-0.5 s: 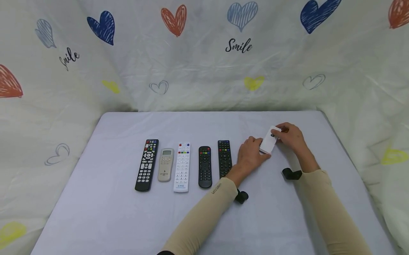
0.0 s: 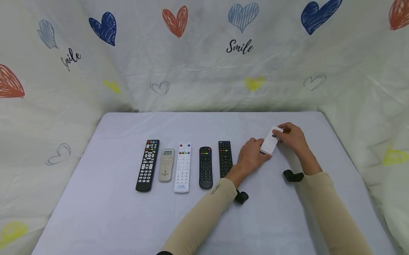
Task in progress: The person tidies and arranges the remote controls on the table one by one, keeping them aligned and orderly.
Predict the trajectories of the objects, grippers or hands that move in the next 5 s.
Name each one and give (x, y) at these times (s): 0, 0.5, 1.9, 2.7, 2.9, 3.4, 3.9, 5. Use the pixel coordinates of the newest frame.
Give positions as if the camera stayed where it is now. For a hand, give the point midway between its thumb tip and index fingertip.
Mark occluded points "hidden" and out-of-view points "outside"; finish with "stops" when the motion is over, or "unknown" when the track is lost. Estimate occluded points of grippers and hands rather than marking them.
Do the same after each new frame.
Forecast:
small white remote control: (271, 140) (270, 140) (267, 143) (264, 145) (264, 145) (262, 147) (260, 149) (257, 153)
left hand: (273, 149) (272, 148) (272, 151) (269, 154) (269, 154) (267, 156) (265, 158) (263, 163)
right hand: (282, 129) (281, 128) (278, 130) (275, 132) (274, 132) (272, 133) (269, 135) (263, 139)

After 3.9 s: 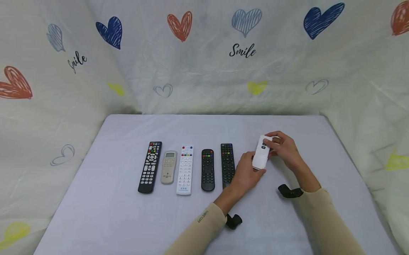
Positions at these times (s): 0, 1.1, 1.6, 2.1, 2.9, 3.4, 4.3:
small white remote control: (262, 152) (259, 156) (257, 157) (256, 158) (252, 159) stops
left hand: (267, 161) (265, 166) (263, 167) (261, 165) (258, 167) stops
right hand: (271, 138) (266, 142) (264, 143) (261, 143) (256, 144) (255, 146) (255, 148)

